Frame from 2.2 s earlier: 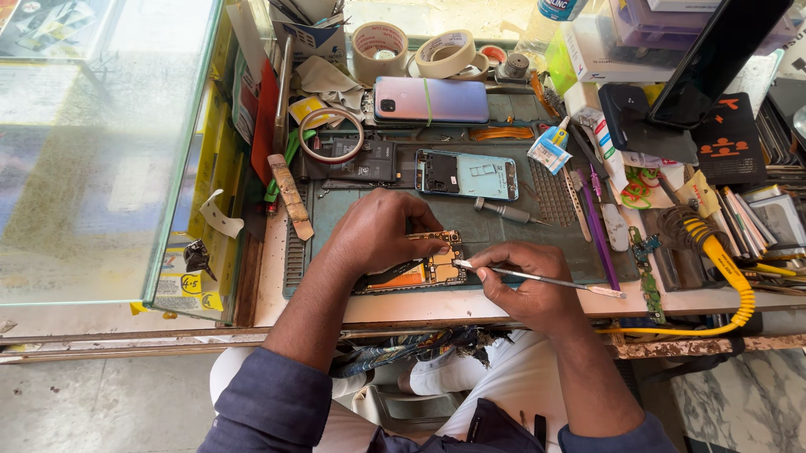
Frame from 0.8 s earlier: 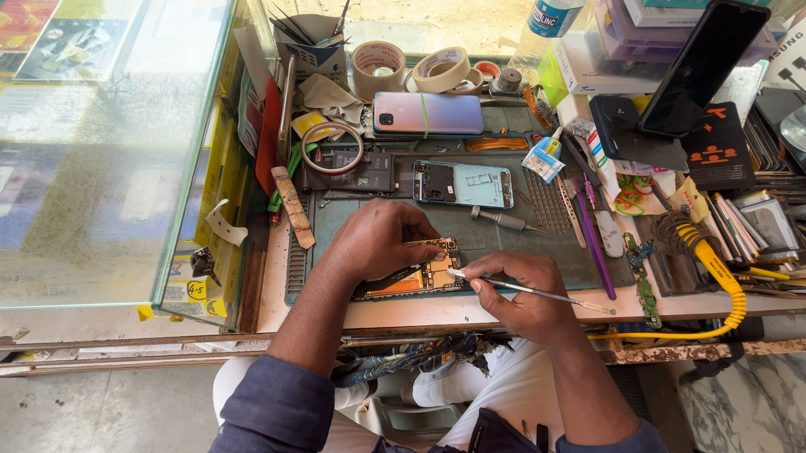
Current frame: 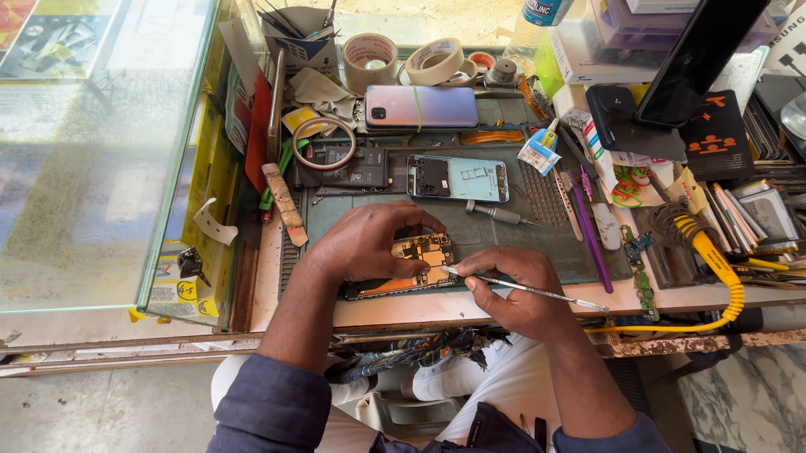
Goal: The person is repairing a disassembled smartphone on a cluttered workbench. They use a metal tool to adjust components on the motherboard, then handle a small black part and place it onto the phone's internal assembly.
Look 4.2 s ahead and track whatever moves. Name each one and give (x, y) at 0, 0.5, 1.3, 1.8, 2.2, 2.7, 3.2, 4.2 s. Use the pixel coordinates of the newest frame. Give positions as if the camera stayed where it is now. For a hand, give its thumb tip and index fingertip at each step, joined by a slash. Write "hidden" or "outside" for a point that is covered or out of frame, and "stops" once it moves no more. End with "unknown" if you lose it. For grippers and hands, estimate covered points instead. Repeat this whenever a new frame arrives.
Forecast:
thin metal pry tool: (525, 288) (524, 290) (508, 309) stops
right hand: (471, 281)/(466, 271) (472, 285)/(467, 274) (452, 302)/(446, 291) stops

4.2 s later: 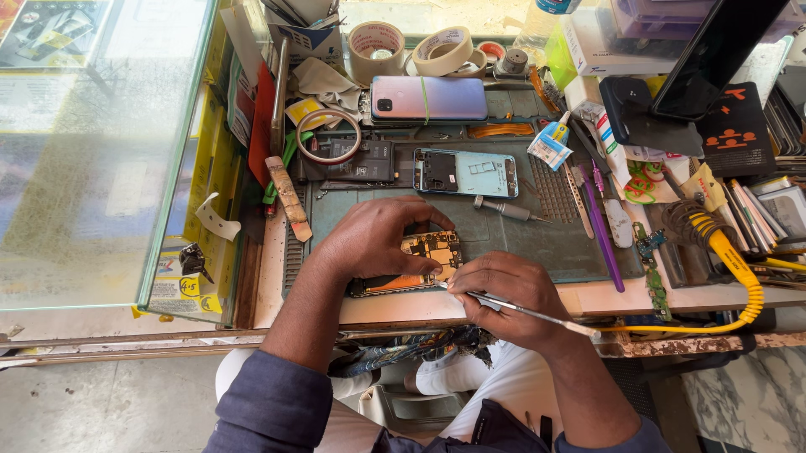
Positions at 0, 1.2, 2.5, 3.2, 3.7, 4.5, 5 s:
thin metal pry tool: (520, 308) (543, 265) (528, 276) (522, 283) (513, 294) stops
left hand: (432, 275)/(446, 226) (440, 302)/(428, 228) (447, 300)/(423, 249) (448, 300)/(433, 259) stops
right hand: (464, 299)/(458, 288) (494, 253)/(487, 237) (473, 267)/(472, 256) (470, 272)/(475, 263) stops

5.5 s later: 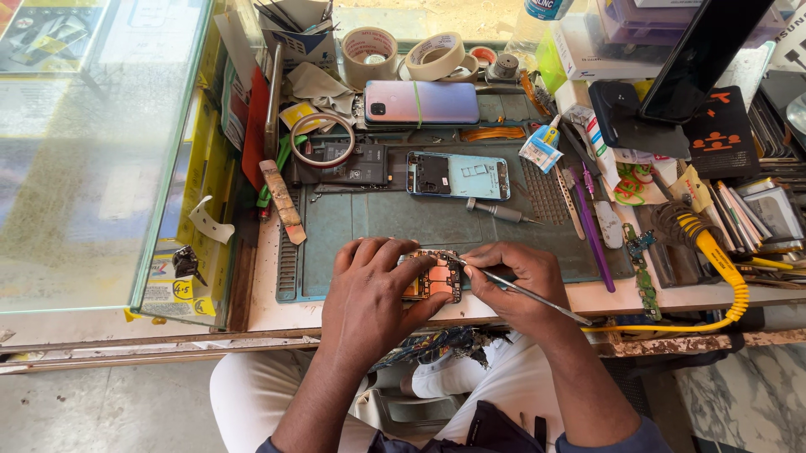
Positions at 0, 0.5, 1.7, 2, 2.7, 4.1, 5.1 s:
thin metal pry tool: (516, 288) (508, 292) (522, 287) (516, 297) (526, 290) (530, 287) (544, 274)
left hand: (443, 298)/(428, 261) (444, 300)/(428, 260) (441, 298)/(423, 256) (434, 275)/(427, 256) (176, 75)/(150, 51) (438, 315)/(435, 269) (431, 312)/(443, 255)
right hand: (467, 273)/(470, 267) (464, 276)/(464, 267) (474, 272)/(474, 262) (471, 287)/(470, 279) (481, 281)/(483, 270) (479, 274)/(479, 267) (494, 257)/(495, 250)

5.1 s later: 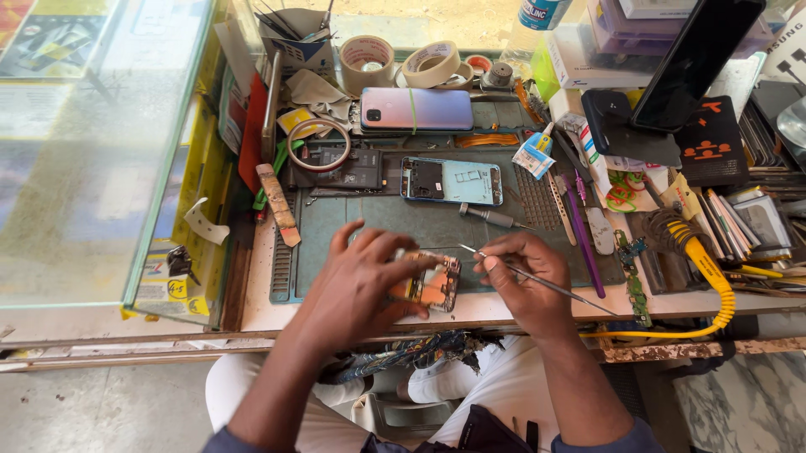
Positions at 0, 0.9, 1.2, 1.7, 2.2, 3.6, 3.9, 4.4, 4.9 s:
opened smartphone with exposed motherboard: (405, 277) (405, 251) stops
thin metal pry tool: (538, 279) (524, 315) (525, 312) (515, 313) (519, 311) (512, 310) stops
left hand: (424, 316)/(437, 260) (445, 344)/(438, 287) (451, 332)/(439, 279) (457, 327)/(439, 278) stops
right hand: (488, 262)/(489, 255) (483, 294)/(481, 277) (480, 290)/(476, 277) (474, 294)/(474, 280) (478, 293)/(474, 280) (471, 291)/(466, 276) stops

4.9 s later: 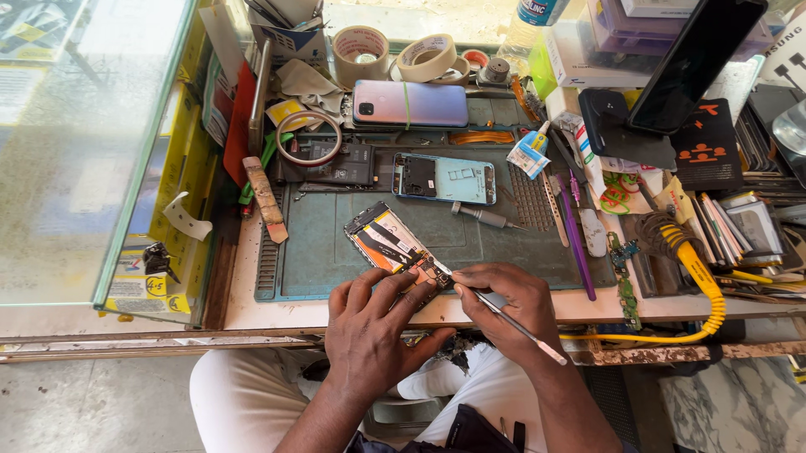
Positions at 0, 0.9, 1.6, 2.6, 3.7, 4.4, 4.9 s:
thin metal pry tool: (500, 312) (504, 312) (506, 313) (504, 337) (505, 343) (500, 343) (498, 338)
left hand: (448, 331)/(429, 282) (449, 331)/(430, 280) (449, 330)/(416, 271) (448, 329)/(410, 284) (428, 309)/(408, 274) (414, 317)/(409, 281) (414, 316)/(410, 287)
right hand: (462, 293)/(457, 277) (462, 292)/(458, 277) (463, 292)/(461, 279) (460, 316)/(463, 307) (462, 332)/(453, 319) (458, 326)/(454, 321) (459, 321)/(449, 315)

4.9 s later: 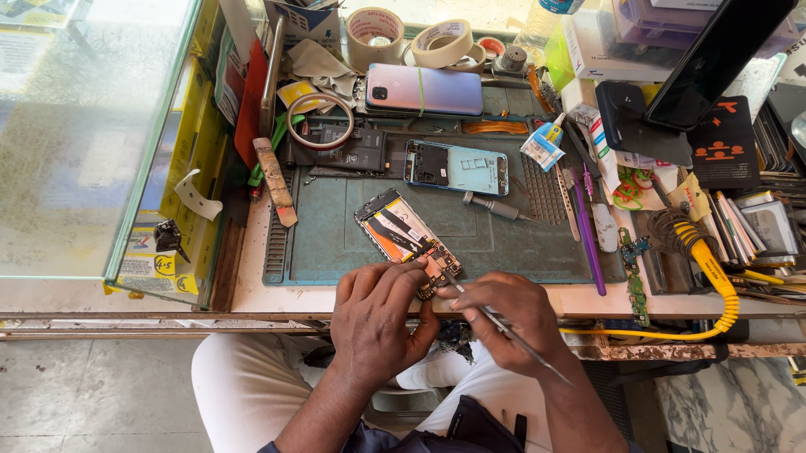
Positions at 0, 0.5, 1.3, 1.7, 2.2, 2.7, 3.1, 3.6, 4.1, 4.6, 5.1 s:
thin metal pry tool: (508, 330) (527, 325) (537, 319) (533, 311) (497, 332) (507, 312) (499, 300) (497, 295) stops
left hand: (423, 304)/(421, 275) (425, 309)/(427, 279) (440, 325)/(420, 287) (423, 311)/(420, 282) (421, 284)/(407, 249) (422, 281)/(406, 237) (406, 277)/(401, 231) (414, 296)/(402, 226) (418, 303)/(401, 227) (420, 286)/(407, 229) (421, 285)/(406, 221)
right hand: (469, 312)/(459, 305) (484, 297)/(474, 290) (493, 286)/(483, 281) (493, 284)/(485, 279) (461, 301)/(459, 292) (469, 290)/(471, 277) (452, 287)/(461, 259) (448, 284)/(457, 261) (448, 282)/(458, 261) (446, 283)/(453, 269) (439, 293)/(455, 269)

